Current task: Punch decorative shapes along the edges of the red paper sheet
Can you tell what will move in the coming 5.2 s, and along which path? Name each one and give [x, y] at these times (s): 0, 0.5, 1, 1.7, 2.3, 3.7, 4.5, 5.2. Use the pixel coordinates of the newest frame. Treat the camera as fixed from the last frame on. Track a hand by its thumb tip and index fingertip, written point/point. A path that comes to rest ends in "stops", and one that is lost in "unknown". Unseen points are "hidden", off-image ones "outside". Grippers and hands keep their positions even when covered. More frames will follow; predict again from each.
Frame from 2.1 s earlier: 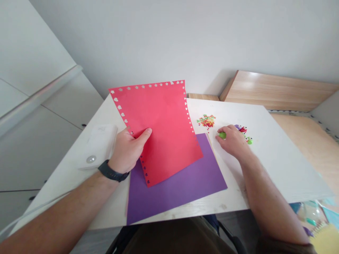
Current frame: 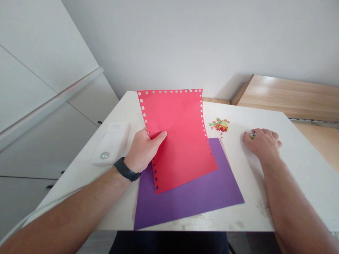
red paper sheet with punched edges: [177, 138] [179, 138] [177, 139] [184, 144] [189, 157] [189, 171] [182, 140] [176, 132]
purple frog-shaped craft punch: hidden hidden hidden hidden [156, 116] [154, 102] [219, 137] [217, 142]
left hand: [168, 133]/[168, 124] [169, 132]/[168, 123] [169, 132]/[168, 125] [173, 136]/[173, 130] [178, 145]/[179, 145] [179, 147]/[184, 146] [171, 132]/[171, 126] [167, 129]/[167, 121]
right hand: [246, 132]/[252, 132] [244, 132]/[251, 131] [242, 130]/[250, 126] [238, 134]/[244, 126] [237, 134]/[243, 126] [156, 104]/[159, 102] [217, 141]/[218, 133] [216, 146]/[216, 135]

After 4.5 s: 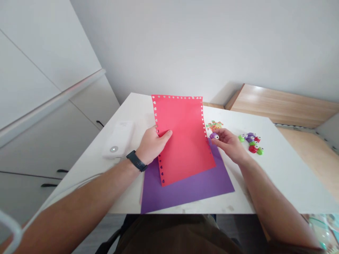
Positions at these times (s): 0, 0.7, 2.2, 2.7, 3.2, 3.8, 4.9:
red paper sheet with punched edges: [182, 138] [177, 131] hidden hidden [172, 130] [171, 126] [170, 123]
purple frog-shaped craft punch: [214, 137] [213, 141] [211, 141] [211, 140] [215, 140] [213, 142] [212, 144]
right hand: [212, 141]/[213, 134] [212, 144]/[211, 135] [211, 141]/[209, 136] [212, 140]/[209, 136] [212, 144]/[210, 138] [210, 146]/[209, 141] [211, 146]/[207, 142]

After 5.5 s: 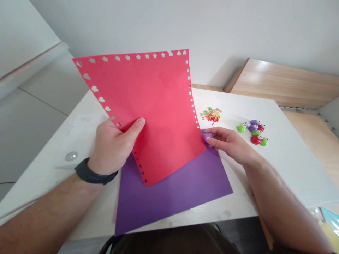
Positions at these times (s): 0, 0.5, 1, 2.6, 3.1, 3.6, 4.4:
purple frog-shaped craft punch: [208, 137] [207, 139] [206, 141] [205, 143] stops
right hand: [206, 139]/[202, 133] [206, 143]/[202, 134] [205, 147]/[202, 140] [201, 146]/[202, 143] [200, 146]/[201, 143] stops

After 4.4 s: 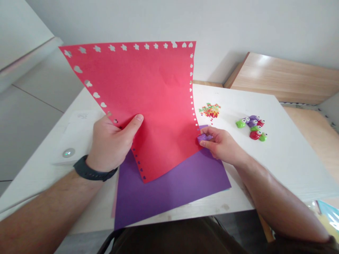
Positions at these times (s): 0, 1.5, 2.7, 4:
purple frog-shaped craft punch: [203, 139] [215, 124] [219, 127] [220, 123]
right hand: [198, 142]/[198, 138] [216, 123]/[214, 124] [216, 130]/[216, 125] [217, 122]/[219, 123]

